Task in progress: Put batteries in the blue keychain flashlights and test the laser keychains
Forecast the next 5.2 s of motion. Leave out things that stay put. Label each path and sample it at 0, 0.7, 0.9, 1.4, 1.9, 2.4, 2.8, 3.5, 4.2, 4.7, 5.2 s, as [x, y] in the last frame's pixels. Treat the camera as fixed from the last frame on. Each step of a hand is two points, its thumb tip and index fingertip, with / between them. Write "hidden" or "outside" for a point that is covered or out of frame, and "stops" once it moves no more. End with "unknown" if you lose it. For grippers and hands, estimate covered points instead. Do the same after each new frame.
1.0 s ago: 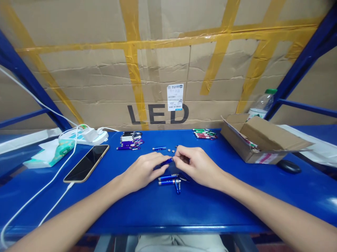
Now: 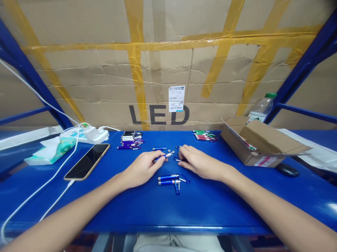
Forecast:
blue keychain flashlight: [162, 157] [164, 157] [164, 158] [165, 159] [164, 157] [164, 156] [161, 154] [166, 169] [166, 172] stops
blue keychain flashlight: [160, 148] [160, 148] [160, 148] [160, 148] [160, 148] [160, 148] [160, 148] [160, 148] [160, 148] [156, 155] [160, 154]
flashlight end cap with clip: [177, 159] [172, 151] [171, 153] [173, 153] [173, 153] [173, 152] [172, 151] [177, 170] hidden hidden hidden
left hand: [166, 157]/[167, 162] [165, 159]/[168, 160] [167, 160]/[170, 161] [168, 163]/[171, 159] [167, 161]/[170, 158] [168, 157]/[169, 157] [165, 156]/[165, 153] [170, 173]/[171, 170] [172, 181]/[170, 170] [160, 155]/[159, 154] [164, 157]/[166, 155]
right hand: [179, 161]/[183, 163] [176, 153]/[170, 151] [174, 157]/[169, 159] [173, 158]/[170, 158] [176, 157]/[169, 154] [175, 156]/[170, 156] [176, 155]/[170, 150] [186, 164]/[191, 172] [181, 156]/[168, 148] [178, 157]/[175, 161] [177, 162]/[177, 165]

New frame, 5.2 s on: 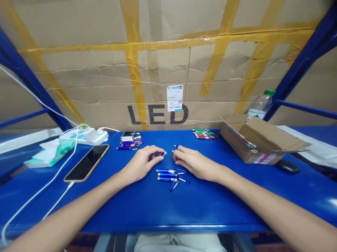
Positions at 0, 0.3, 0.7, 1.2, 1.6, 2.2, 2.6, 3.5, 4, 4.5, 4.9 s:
blue keychain flashlight: [159, 154] [160, 157] [161, 158] [162, 160] [162, 161] [161, 158] [161, 156] [162, 156] [162, 159] [159, 155] [159, 155]
silver button battery: [173, 151] [173, 151] [171, 156] [171, 156] [168, 159] hidden hidden hidden hidden hidden hidden
silver button battery: [172, 151] [172, 151] [172, 151] [172, 151] [172, 151] [172, 151] [172, 151] [170, 150] [169, 158] hidden hidden
left hand: [164, 156]/[166, 154] [166, 160]/[169, 157] [166, 162]/[169, 158] [169, 164]/[171, 161] [171, 167]/[172, 164] [168, 162]/[169, 159] [166, 160]/[167, 157] [167, 161]/[168, 157] [168, 164]/[169, 160] [167, 159]/[167, 155] [166, 158]/[167, 155]
right hand: [176, 161]/[177, 165] [176, 156]/[178, 160] [173, 156]/[172, 157] [173, 155]/[172, 155] [167, 161]/[169, 159] [170, 154]/[169, 154] [177, 151]/[168, 147] [175, 153]/[169, 153] [173, 160]/[168, 161] [177, 150]/[172, 150] [180, 150]/[174, 142]

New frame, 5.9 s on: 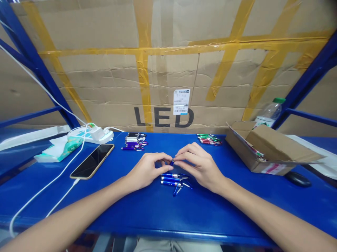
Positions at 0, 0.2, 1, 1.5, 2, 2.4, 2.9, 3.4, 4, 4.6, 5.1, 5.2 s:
flashlight end cap with clip: hidden hidden [185, 157] [185, 157] [185, 157] [185, 157] [185, 157] [182, 156] [175, 157] stops
left hand: [173, 167]/[174, 163] [173, 167]/[174, 164] [169, 159]/[172, 156] [169, 160]/[174, 157] [172, 162]/[174, 163] [171, 163]/[173, 162] [170, 162]/[172, 159] [169, 160]/[172, 158] [171, 162]/[173, 160] [173, 164]/[175, 163] [170, 157]/[172, 157] [170, 158]/[171, 155]
right hand: [177, 162]/[174, 163] [176, 165]/[174, 167] [188, 154]/[186, 156] [180, 156]/[179, 157] [180, 161]/[177, 164] [178, 162]/[176, 166] [183, 152]/[184, 154] [185, 156]/[187, 160] [177, 161]/[171, 161] [180, 162]/[172, 157] [176, 161]/[171, 159] [176, 162]/[171, 158]

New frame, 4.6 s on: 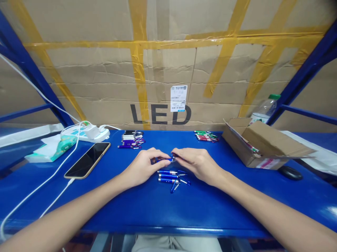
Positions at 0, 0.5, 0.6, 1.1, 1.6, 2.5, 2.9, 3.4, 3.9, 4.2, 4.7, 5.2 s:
blue keychain flashlight: [167, 172] [167, 172] [167, 172] [167, 172] [164, 165] [167, 162] [168, 157] stops
blue keychain flashlight: [168, 176] [168, 176] [168, 176] [168, 176] [164, 167] [168, 165] [169, 159] stops
blue keychain flashlight: [168, 181] [168, 181] [168, 181] [168, 181] [164, 170] [170, 169] [172, 163] [173, 162] [180, 151] [175, 162] stops
left hand: [170, 162]/[172, 160] [167, 155]/[169, 154] [167, 155]/[168, 152] [168, 164]/[168, 162] [168, 171]/[168, 161] [161, 143]/[163, 143] [156, 138]/[162, 142] [155, 136]/[162, 142] [145, 129]/[161, 137] stops
right hand: [177, 159]/[169, 155] [174, 159]/[168, 157] [174, 159]/[169, 155] [181, 160]/[175, 162] [171, 173]/[172, 174] [175, 168]/[175, 169] [175, 169]/[175, 168] [175, 162]/[177, 164] [176, 153]/[175, 156] [174, 165]/[174, 169] [173, 166]/[173, 170] [172, 167]/[173, 172]

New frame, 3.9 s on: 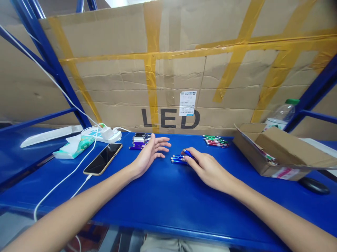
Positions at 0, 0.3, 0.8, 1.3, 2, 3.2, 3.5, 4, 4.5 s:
blue keychain flashlight: [189, 154] [184, 165] [183, 166] [182, 166] [184, 163] [184, 164] [182, 171] [182, 171] [182, 178]
right hand: [185, 156]/[184, 159] [182, 168]/[183, 172] [182, 169]/[182, 173] [181, 169]/[182, 175] [182, 167]/[182, 171] [184, 167]/[184, 170] [181, 174]/[181, 178] [183, 174]/[185, 175] [183, 165]/[179, 164]

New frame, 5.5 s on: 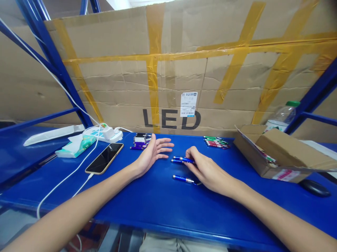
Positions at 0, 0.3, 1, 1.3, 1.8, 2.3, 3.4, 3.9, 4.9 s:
blue keychain flashlight: [183, 159] [188, 156] [183, 162] [183, 161] [182, 164] [186, 158] [192, 155] [184, 165] [183, 173]
right hand: [186, 161]/[188, 162] [184, 159]/[183, 161] [186, 165]/[185, 169] [184, 166]/[185, 171] [183, 168]/[181, 171] [186, 163]/[184, 165] [192, 157]/[192, 159] [184, 168]/[185, 170] [184, 166]/[181, 166]

